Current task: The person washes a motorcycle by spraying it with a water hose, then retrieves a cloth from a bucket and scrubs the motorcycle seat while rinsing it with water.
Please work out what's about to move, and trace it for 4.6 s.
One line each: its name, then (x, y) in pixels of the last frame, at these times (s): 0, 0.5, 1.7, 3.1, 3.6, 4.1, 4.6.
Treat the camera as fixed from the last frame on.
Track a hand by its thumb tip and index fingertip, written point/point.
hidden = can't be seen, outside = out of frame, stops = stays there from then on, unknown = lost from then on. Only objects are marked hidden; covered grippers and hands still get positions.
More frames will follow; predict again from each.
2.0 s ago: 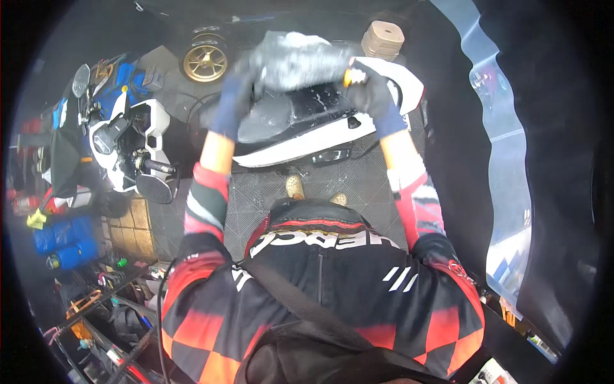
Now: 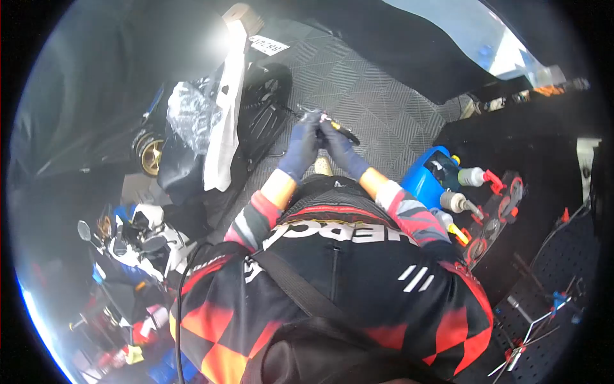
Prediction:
pressure washer spray gun with yellow nozzle and black hose: (324, 120) (364, 116) (254, 85) (292, 87) (249, 88) (175, 133) (164, 171)
left hand: (320, 113)/(326, 113) (343, 90)/(353, 94) (244, 71)/(247, 78) (285, 78)/(286, 79) (233, 82)/(246, 76) (215, 122)/(206, 112) (226, 130)/(219, 118)
right hand: (321, 121)/(315, 121) (392, 116)/(384, 117) (590, 177)/(592, 190) (432, 91)/(451, 74) (251, 111)/(253, 97) (172, 143)/(173, 137) (166, 189)/(162, 181)

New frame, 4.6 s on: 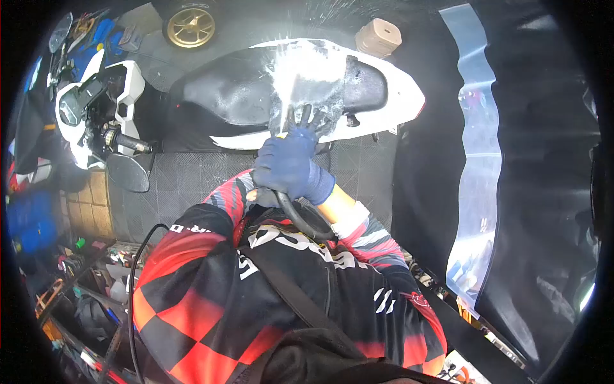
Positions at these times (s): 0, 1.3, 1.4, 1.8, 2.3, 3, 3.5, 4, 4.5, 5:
grey cloth: (307, 88) (307, 89) (304, 91) (268, 103) (267, 95) (267, 101) (267, 93) (264, 90) (267, 100) (265, 88)
pressure washer spray gun with yellow nozzle and black hose: (280, 171) (387, 164) (358, 182) (325, 178) (245, 201) (285, 174) (254, 176) (244, 163) (293, 146) (236, 169)
left hand: (315, 149)/(320, 131) (288, 130)/(282, 120) (283, 134)/(277, 124) (241, 151)/(241, 143) (250, 160)/(250, 149) (249, 148)/(244, 139) (246, 151)/(252, 147) (243, 153)/(248, 150) (246, 148)/(246, 146) (245, 149)/(252, 145)
right hand: (258, 190)/(265, 178) (376, 196)/(372, 165) (334, 222)/(342, 183) (295, 208)/(314, 182) (235, 225)/(240, 205) (268, 194)/(272, 179) (244, 201)/(242, 183) (236, 188)/(229, 172) (274, 168)/(274, 151) (229, 191)/(223, 179)

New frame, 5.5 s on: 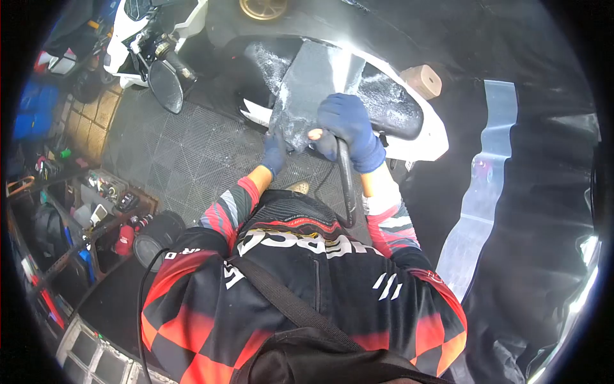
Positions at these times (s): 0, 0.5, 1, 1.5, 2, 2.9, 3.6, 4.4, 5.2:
pressure washer spray gun with yellow nozzle and black hose: (340, 125) (311, 172) (337, 189) (358, 185) (388, 150) (367, 57) (355, 35) (338, 74) (340, 105)
left hand: (277, 126)/(280, 124) (281, 126)/(287, 128) (287, 93)/(275, 89) (329, 65)/(343, 53) (323, 66)/(330, 48) (334, 69)/(339, 45) (333, 63)/(332, 54) (329, 59)/(333, 42) (331, 93)/(334, 69)
right hand: (311, 141)/(320, 127) (297, 197)/(306, 180) (319, 222)/(333, 203) (319, 224)/(350, 206) (357, 192)/(371, 168) (374, 53)/(360, 72) (349, 27)/(342, 35) (318, 75)/(324, 71) (307, 113)/(327, 112)

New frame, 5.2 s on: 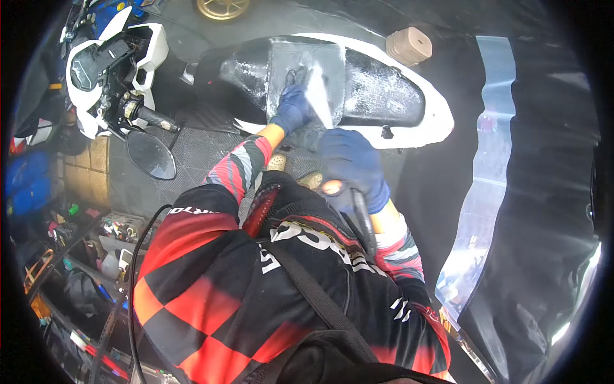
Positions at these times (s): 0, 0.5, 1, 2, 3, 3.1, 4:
pressure washer spray gun with yellow nozzle and black hose: (345, 165) (290, 184) (304, 200) (297, 192) (334, 201) (330, 204) (328, 190)
left hand: (325, 100)/(322, 72) (313, 111)/(322, 88) (317, 119)/(315, 95) (303, 112)/(306, 93) (328, 88)/(330, 63) (328, 88)/(331, 62) (294, 63)/(292, 50)
right hand: (313, 188)/(332, 172) (271, 212)/(285, 195) (289, 233)/(301, 215) (275, 219)/(284, 203) (319, 235)/(328, 216) (316, 239)/(324, 221) (304, 224)/(309, 206)

